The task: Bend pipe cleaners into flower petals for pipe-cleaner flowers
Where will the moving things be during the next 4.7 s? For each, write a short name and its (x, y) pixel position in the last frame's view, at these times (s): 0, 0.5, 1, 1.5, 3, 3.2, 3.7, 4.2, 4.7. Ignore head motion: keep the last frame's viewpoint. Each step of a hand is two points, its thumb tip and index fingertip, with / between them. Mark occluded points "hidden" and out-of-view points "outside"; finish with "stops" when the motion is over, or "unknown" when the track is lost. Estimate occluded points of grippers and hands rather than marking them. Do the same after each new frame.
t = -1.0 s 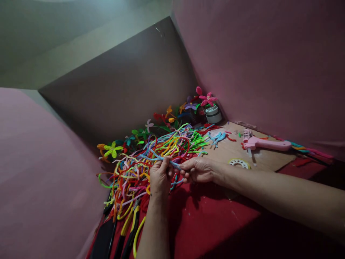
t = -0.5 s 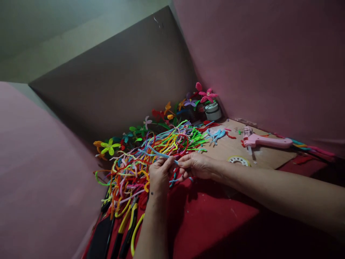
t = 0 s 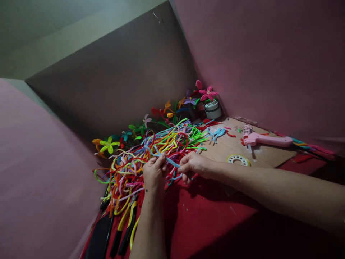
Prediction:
left hand: (169, 155)/(164, 163) (166, 153)/(162, 158) (174, 155)/(171, 164) (174, 156)/(169, 163) (178, 156)/(177, 163) (178, 155)/(177, 164) (177, 156)/(177, 164) (178, 164)/(180, 166) (175, 158)/(172, 165)
right hand: (177, 171)/(182, 173) (177, 168)/(178, 171) (176, 166)/(178, 171) (177, 165)/(177, 170) (180, 164)/(179, 166) (180, 162)/(180, 163) (180, 161)/(182, 163) (181, 166)/(183, 167) (183, 160)/(182, 164)

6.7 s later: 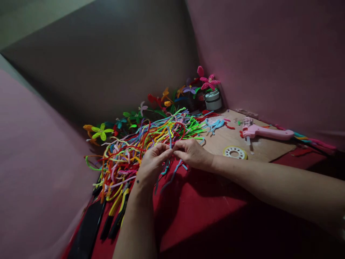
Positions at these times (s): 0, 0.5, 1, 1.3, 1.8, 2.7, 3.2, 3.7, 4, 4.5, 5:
light blue pipe cleaner: (171, 146) (169, 148) (170, 150) (172, 154) (173, 153) (173, 150) (173, 150) (172, 153) (172, 154) (182, 138) (177, 142)
light blue pipe cleaner: (174, 175) (174, 175) (174, 175) (174, 175) (174, 175) (174, 175) (174, 175) (174, 175) (174, 175) (179, 165) (173, 147)
left hand: (175, 150)/(172, 152) (170, 149)/(170, 153) (173, 157)/(168, 164) (171, 152)/(168, 160) (173, 149)/(171, 156) (171, 149)/(172, 151) (172, 147)/(172, 153) (170, 147)/(168, 151) (171, 148)/(168, 152) (179, 164)/(176, 165) (171, 147)/(172, 149)
right hand: (175, 153)/(174, 157) (175, 151)/(176, 155) (173, 149)/(165, 146) (174, 152)/(173, 156) (173, 155)/(176, 156) (173, 155)/(173, 160) (174, 156)/(177, 161) (173, 159)/(174, 163) (173, 160)/(175, 165) (180, 138)/(178, 140) (177, 145)/(176, 145)

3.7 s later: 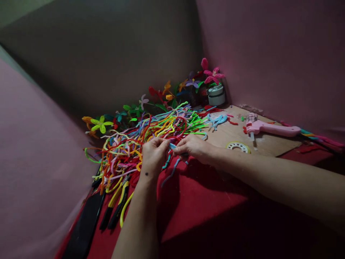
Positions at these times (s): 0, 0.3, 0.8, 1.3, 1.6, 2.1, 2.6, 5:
light blue pipe cleaner: (173, 146) (173, 147) (184, 132) (179, 135) (176, 141) (176, 145) (177, 138) (186, 133)
light blue pipe cleaner: (172, 172) (172, 172) (180, 159) (174, 140) (174, 154) (174, 156) (175, 152) hidden
left hand: (171, 140)/(168, 145) (173, 141)/(169, 146) (179, 158)/(176, 159) (171, 141)/(173, 143) (175, 139)/(175, 142) (177, 139)/(177, 141) (175, 137)/(174, 142) (184, 142)/(185, 132)
right hand: (174, 152)/(175, 157) (174, 154)/(176, 159) (181, 131)/(179, 133) (178, 138)/(177, 139) (175, 147)/(178, 149) (175, 150)/(180, 150) (175, 143)/(183, 145) (182, 133)/(183, 132)

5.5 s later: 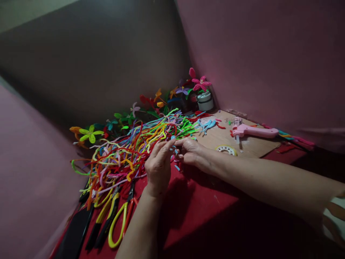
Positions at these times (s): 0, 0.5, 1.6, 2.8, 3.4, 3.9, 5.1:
light blue pipe cleaner: (174, 142) (171, 141) (166, 146) (167, 142) (168, 144) (167, 145) (169, 147)
left hand: (171, 151)/(175, 140) (167, 149)/(169, 147) (166, 155)/(168, 158) (168, 149)/(165, 154) (175, 155)/(169, 139) (175, 158)/(173, 150) (171, 150)/(170, 153)
right hand: (169, 139)/(165, 140) (169, 145)/(172, 146) (170, 152)/(175, 157) (168, 149)/(169, 151) (170, 150)/(171, 148) (169, 147)/(172, 148) (171, 147)/(166, 143)

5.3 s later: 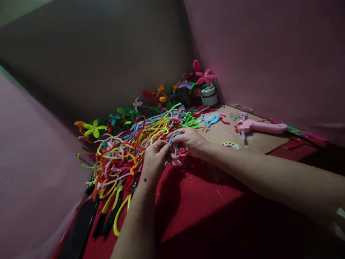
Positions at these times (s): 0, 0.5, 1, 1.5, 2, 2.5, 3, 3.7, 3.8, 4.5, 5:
light blue pipe cleaner: (172, 139) (174, 137) (170, 141) (171, 141) (171, 140) (174, 144) (177, 141) (162, 137) (162, 137) (163, 137) (167, 136)
left hand: (173, 145)/(172, 148) (174, 146)/(173, 147) (170, 145)/(170, 148) (171, 149)/(171, 149) (172, 144)/(171, 143) (176, 147)/(174, 149) (179, 146)/(179, 147) (169, 144)/(167, 145) (168, 143)/(166, 145) (171, 143)/(170, 143) (171, 143)/(170, 142)
right hand: (173, 142)/(168, 138) (172, 144)/(172, 142) (171, 137)/(174, 139) (171, 135)/(173, 138) (171, 132)/(173, 135) (172, 136)/(174, 135) (173, 134)/(174, 134) (168, 142)/(172, 142) (167, 138)/(171, 139) (168, 140)/(169, 142) (166, 139)/(171, 143)

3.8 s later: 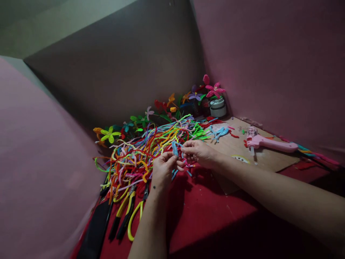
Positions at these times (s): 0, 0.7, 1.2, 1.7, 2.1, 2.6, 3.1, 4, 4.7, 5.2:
light blue pipe cleaner: (175, 149) (177, 149) (180, 148) (182, 148) (183, 150) (183, 150) (183, 149) (183, 152) stops
left hand: (181, 155)/(179, 156) (184, 155)/(182, 154) (184, 155)/(182, 154) (184, 154)/(183, 151) (185, 156)/(182, 157) (184, 157)/(182, 155) (184, 155)/(182, 155) (186, 159)/(185, 161) (190, 159)/(186, 164) (188, 158)/(185, 163)
right hand: (180, 150)/(183, 151) (181, 152)/(181, 153) (180, 151)/(183, 155) (181, 147)/(184, 148) (182, 148)/(185, 150) (183, 149)/(184, 153) (182, 155)/(187, 158) (182, 151)/(184, 151) stops

